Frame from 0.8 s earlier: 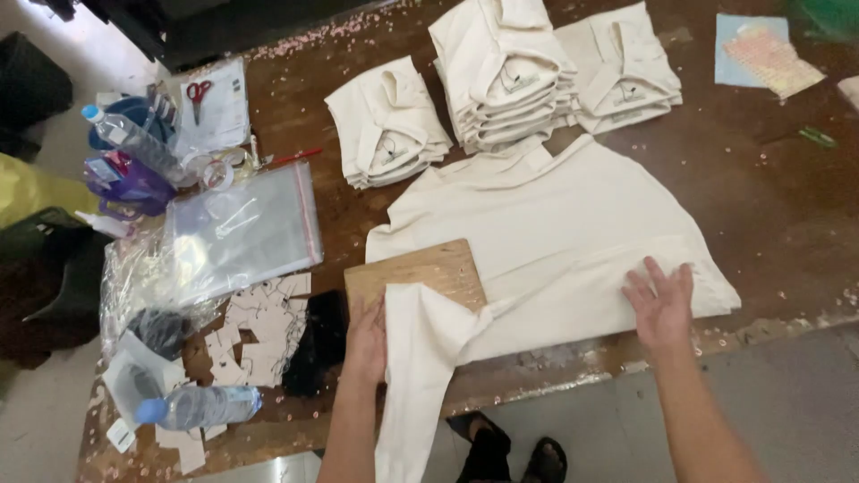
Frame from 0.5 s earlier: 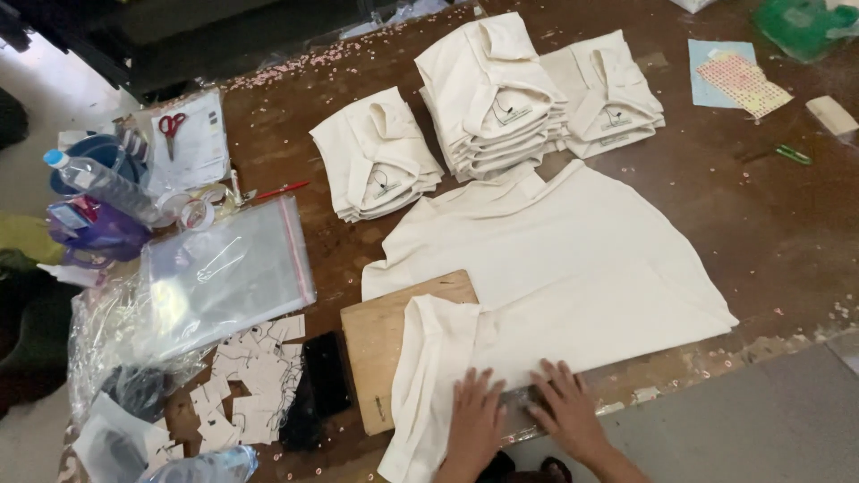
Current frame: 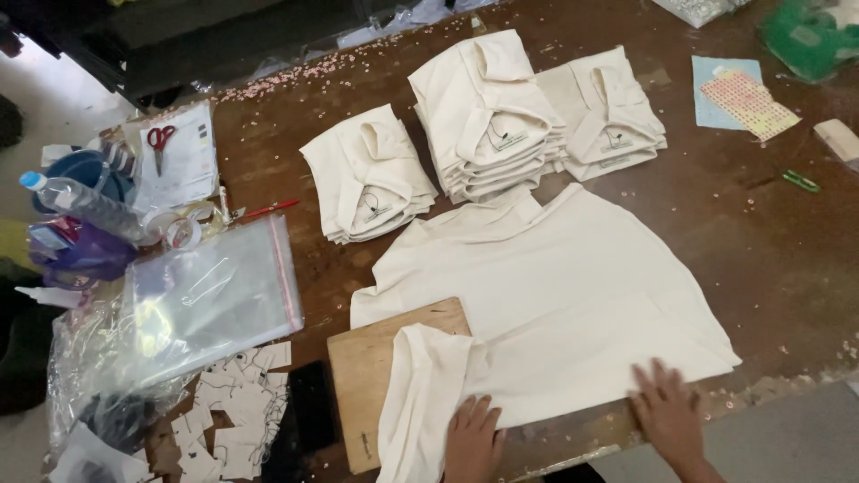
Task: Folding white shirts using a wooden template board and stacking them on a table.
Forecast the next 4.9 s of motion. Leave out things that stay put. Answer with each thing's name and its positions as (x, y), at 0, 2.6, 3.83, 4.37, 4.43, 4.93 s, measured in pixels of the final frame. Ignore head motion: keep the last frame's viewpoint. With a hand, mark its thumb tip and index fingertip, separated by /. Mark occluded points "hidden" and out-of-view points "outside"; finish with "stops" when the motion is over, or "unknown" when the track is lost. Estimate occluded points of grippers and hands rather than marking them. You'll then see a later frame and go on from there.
white long-sleeved shirt: (544, 315) (501, 288) (517, 286) (520, 275) (516, 272) (510, 282)

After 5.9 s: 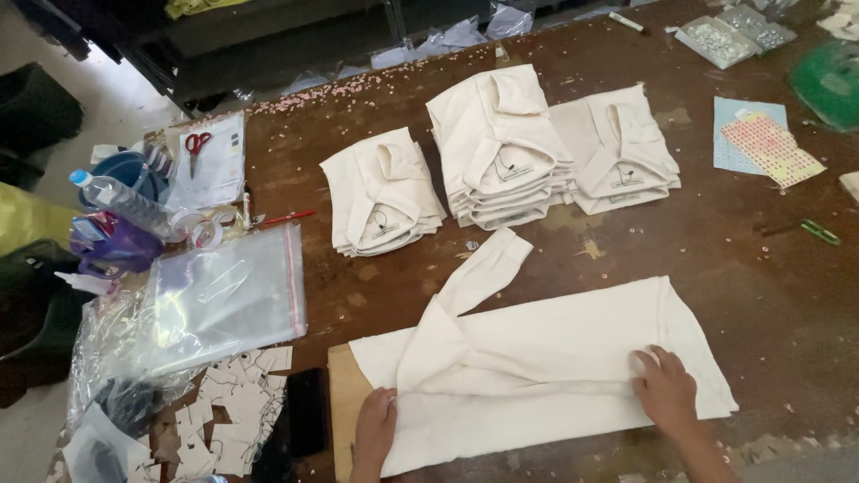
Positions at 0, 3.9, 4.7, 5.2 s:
white long-sleeved shirt: (544, 369) (515, 370) stops
left hand: (393, 400)/(396, 391) (440, 419)/(453, 403) (402, 428)/(393, 403) (458, 391)/(448, 363)
right hand: (639, 380)/(638, 355) (449, 411)/(430, 396) (475, 390)/(465, 386) (485, 379)/(481, 363)

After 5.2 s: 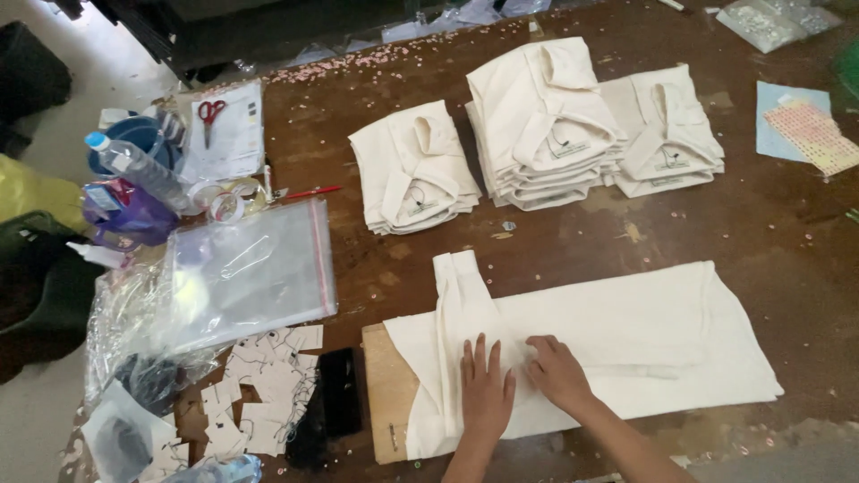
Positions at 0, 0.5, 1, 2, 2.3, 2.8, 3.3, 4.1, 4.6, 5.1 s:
white long-sleeved shirt: (570, 349) (589, 350) (603, 347) (602, 349) (588, 353) (564, 360) (567, 358) (547, 360) (486, 376) (445, 379)
left hand: (511, 373)/(499, 344) (586, 364)/(571, 334) (743, 374)/(719, 343) (790, 408)/(749, 363) (765, 401)/(746, 360) (690, 402)/(682, 389) (661, 410)/(665, 405) (684, 405)/(662, 378) (490, 434)/(494, 413) (400, 449)/(417, 452)
right hand: (534, 361)/(528, 345) (636, 314)/(622, 291) (729, 297)/(719, 271) (721, 298)/(708, 271) (705, 296)/(697, 285) (655, 296)/(651, 300) (692, 340)/(671, 333) (654, 340)/(649, 343) (461, 363)/(472, 365) (385, 375)/(369, 376)

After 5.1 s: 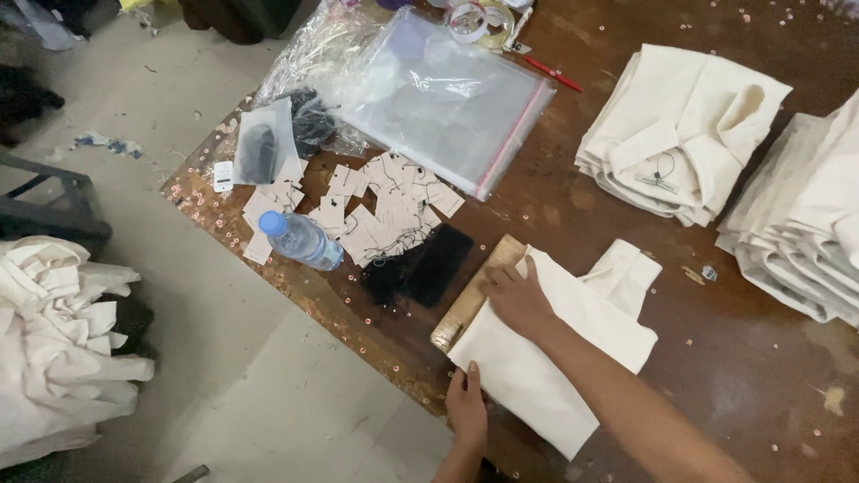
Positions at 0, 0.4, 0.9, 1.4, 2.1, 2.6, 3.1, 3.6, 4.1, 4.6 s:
white long-sleeved shirt: (553, 349) (548, 350) (578, 358) (584, 404) (608, 384) (615, 385) (607, 375) (552, 337) (541, 290) (567, 321)
wooden template board: (476, 293) (478, 293) (548, 341) (578, 462) (601, 410) (666, 441) (757, 443) (762, 425) stops
left hand: (471, 363)/(480, 376) (468, 357)/(465, 367) (487, 415)/(483, 411) (518, 459)/(519, 447) (569, 450)/(556, 433) (576, 444)/(564, 436) (569, 433)/(564, 450) (481, 357)/(473, 365) (416, 227)/(414, 197) (425, 220)/(433, 219)
right hand: (499, 294)/(484, 281) (565, 281)/(568, 278) (653, 333)/(640, 305) (638, 401)/(626, 397) (646, 462)/(648, 454) outside outside (506, 364)/(528, 329) (499, 322)/(520, 292) (530, 361)/(544, 327)

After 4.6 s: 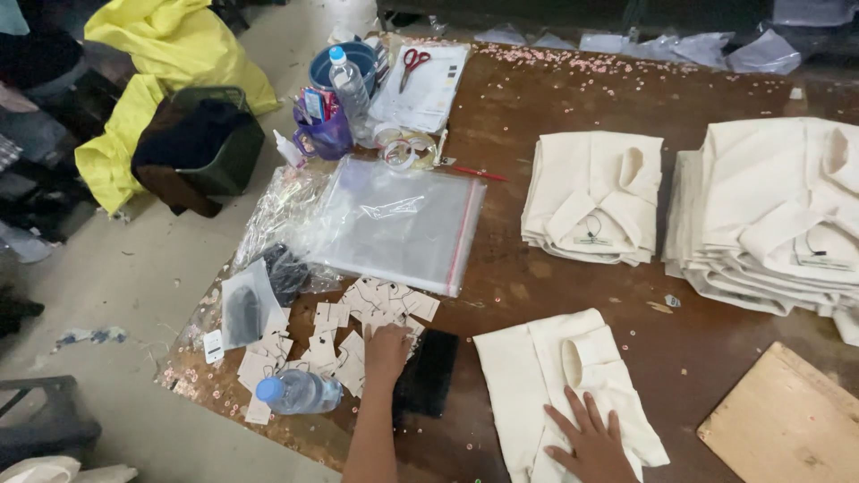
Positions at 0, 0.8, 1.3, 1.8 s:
white long-sleeved shirt: (564, 396) (610, 433) stops
paper hang tag with black string: (385, 322) outside outside outside
left hand: (407, 339)/(414, 334) outside (649, 481)/(641, 480) outside
right hand: (545, 448)/(547, 407) (638, 482)/(622, 458) outside (753, 479)/outside

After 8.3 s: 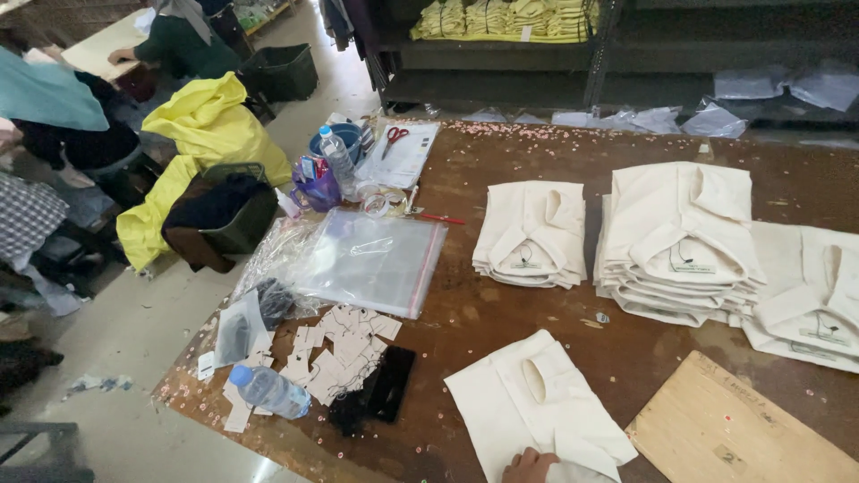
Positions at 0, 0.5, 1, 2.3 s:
white long-sleeved shirt: (537, 409) (532, 406) (530, 407) (545, 358)
left hand: outside/(558, 462) (551, 470)/(562, 454) (563, 481)/(565, 467) (523, 431)/(532, 417)

